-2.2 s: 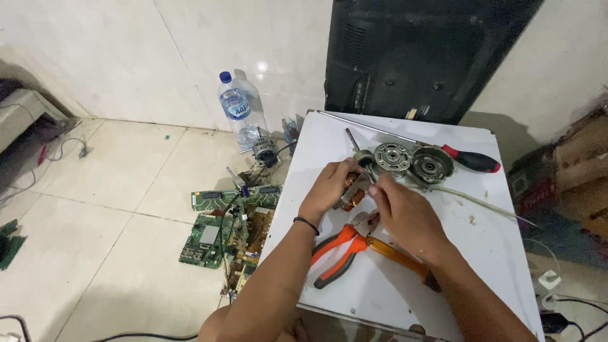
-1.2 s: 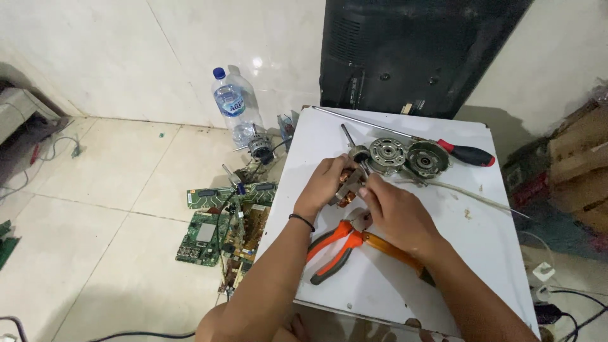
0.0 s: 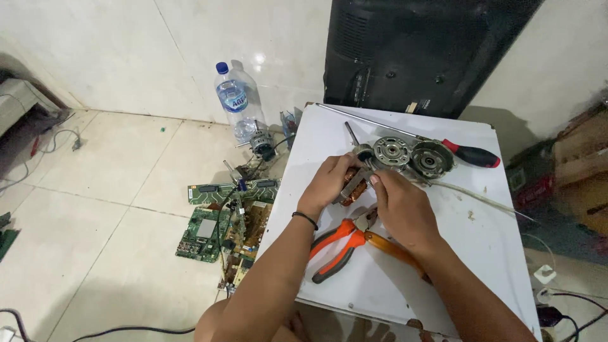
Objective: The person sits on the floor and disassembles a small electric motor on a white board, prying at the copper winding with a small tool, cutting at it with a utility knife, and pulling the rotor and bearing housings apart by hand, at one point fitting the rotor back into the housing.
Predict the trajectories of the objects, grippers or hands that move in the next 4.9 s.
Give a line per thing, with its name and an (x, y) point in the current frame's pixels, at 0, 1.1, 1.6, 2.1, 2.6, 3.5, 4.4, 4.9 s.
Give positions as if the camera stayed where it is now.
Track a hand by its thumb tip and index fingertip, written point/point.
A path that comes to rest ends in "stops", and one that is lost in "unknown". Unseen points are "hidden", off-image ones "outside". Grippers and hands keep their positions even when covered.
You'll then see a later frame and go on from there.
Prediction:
left hand: (350, 155)/(360, 167) (348, 153)/(362, 171) (352, 155)/(364, 171) (350, 154)/(363, 171) (352, 152)/(365, 168) (338, 144)/(361, 162) stops
right hand: (374, 180)/(377, 178) (364, 193)/(367, 190) (378, 182)/(385, 186) (363, 193)/(399, 193) (384, 183)/(396, 172) (381, 183)/(386, 179) (376, 192)/(373, 188) (376, 186)/(383, 187)

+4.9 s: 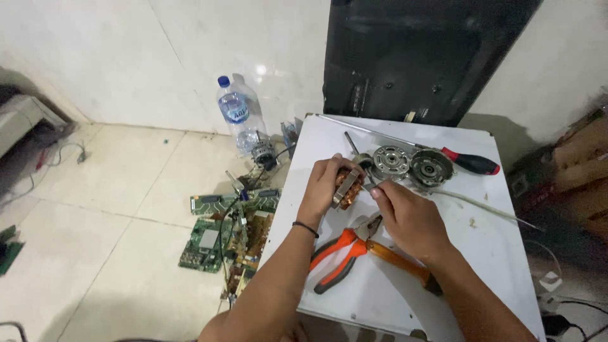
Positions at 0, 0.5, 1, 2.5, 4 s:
red and black utility knife: (389, 199) (388, 203) (386, 206) (421, 205) (393, 205)
left hand: (339, 154)/(359, 172) (339, 150)/(354, 164) (342, 156)/(353, 168) (347, 158)/(370, 163) (334, 159)/(362, 154)
right hand: (375, 194)/(382, 195) (377, 193)/(384, 187) (357, 218)/(370, 189) (379, 193)/(392, 194) (376, 195)/(383, 195)

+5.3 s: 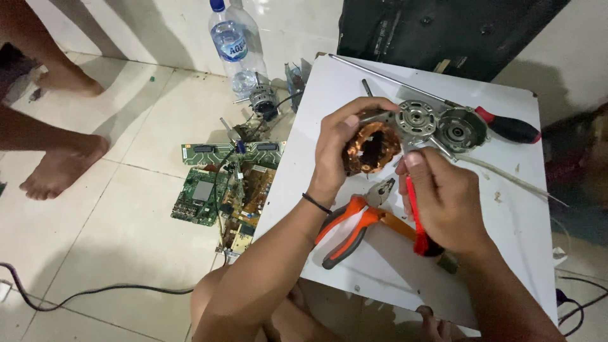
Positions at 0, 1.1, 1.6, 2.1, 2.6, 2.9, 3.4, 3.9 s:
motor stator with copper windings: (371, 145) (369, 151) (366, 142) (365, 137) (360, 131) stops
red and black utility knife: (418, 207) (428, 191) (424, 181) (416, 164) (422, 172) (419, 171) (433, 165) (439, 170)
left hand: (355, 121)/(393, 109) (354, 117)/(397, 117) (346, 109)/(385, 108) (344, 107)/(381, 103) (343, 101)/(373, 103) (339, 98)/(370, 101) (339, 99)/(371, 100) (340, 103)/(370, 104)
right hand: (408, 158)/(405, 170) (401, 160)/(401, 157) (422, 155)/(407, 150) (403, 165)/(412, 144) (404, 170)/(421, 118) (409, 161)/(410, 125) (429, 150)/(414, 126) (439, 145)/(417, 155)

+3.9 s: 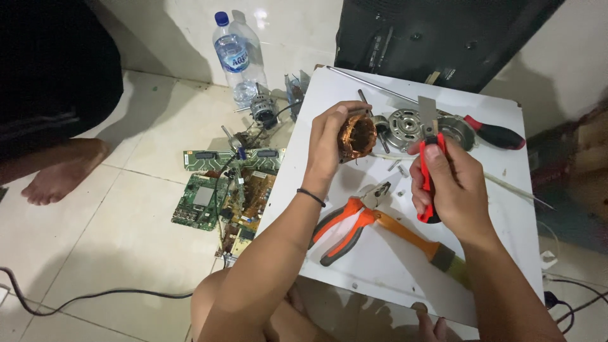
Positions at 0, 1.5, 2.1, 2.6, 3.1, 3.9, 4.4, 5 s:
motor stator with copper windings: (356, 135) (357, 134) (356, 136) (355, 135) (358, 136) (363, 144) (366, 148) (366, 152)
red and black utility knife: (430, 169) (421, 179) (421, 177) (421, 174) (419, 172) (411, 164) (409, 166) (415, 158)
left hand: (340, 108)/(368, 110) (341, 107)/(370, 110) (341, 108)/(370, 111) (340, 107)/(369, 110) (341, 108)/(371, 110) (353, 117)/(375, 113) (360, 120)/(381, 122) (367, 120)/(384, 134)
right hand: (431, 146)/(411, 156) (424, 149)/(411, 174) (429, 144)/(407, 164) (418, 150)/(399, 139) (413, 157)/(408, 150) (390, 160)/(397, 157) (389, 161)/(398, 157) (397, 159)/(406, 154)

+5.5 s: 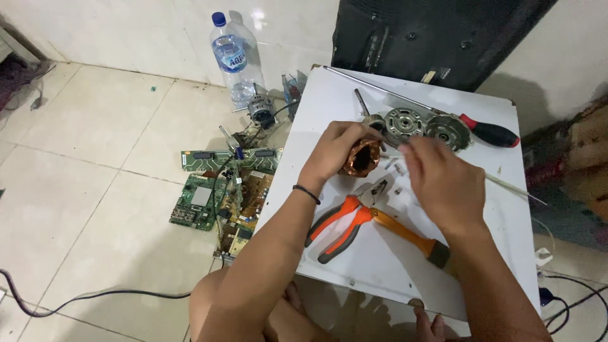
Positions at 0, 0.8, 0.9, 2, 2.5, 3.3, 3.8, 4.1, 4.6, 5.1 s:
left hand: (363, 126)/(379, 138) (372, 140)/(385, 131) (372, 141)/(384, 132) (374, 137)/(385, 142) stops
right hand: (400, 154)/(409, 151) (406, 157)/(411, 152) (405, 157)/(411, 151) (394, 167)/(402, 170) (391, 163)/(401, 168) (389, 161)/(401, 161) (391, 161)/(402, 164) (393, 165)/(401, 171) (392, 162)/(402, 167) (389, 161)/(401, 166)

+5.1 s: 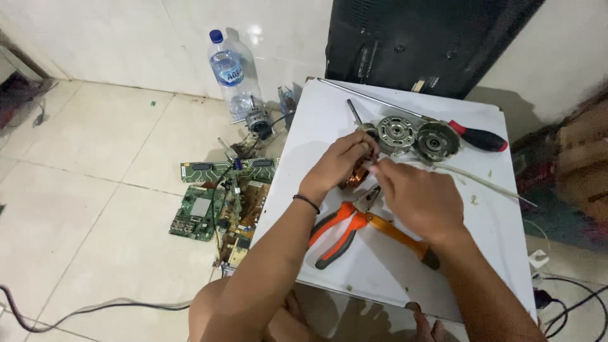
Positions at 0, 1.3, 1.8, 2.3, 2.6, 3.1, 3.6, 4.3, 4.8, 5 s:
left hand: (366, 144)/(377, 149) (361, 143)/(373, 147) (361, 142)/(372, 147) (362, 144)/(371, 148) (364, 143)/(373, 150) (361, 138)/(374, 142) (361, 136)/(374, 139) (359, 140)/(364, 139) (364, 144)/(368, 143) (361, 144)/(366, 144)
right hand: (378, 167)/(391, 172) (376, 177)/(386, 174) (377, 180)/(388, 176) (376, 180)/(387, 179) (390, 173)/(400, 159) (392, 175)/(399, 153) (392, 176)/(399, 158) stops

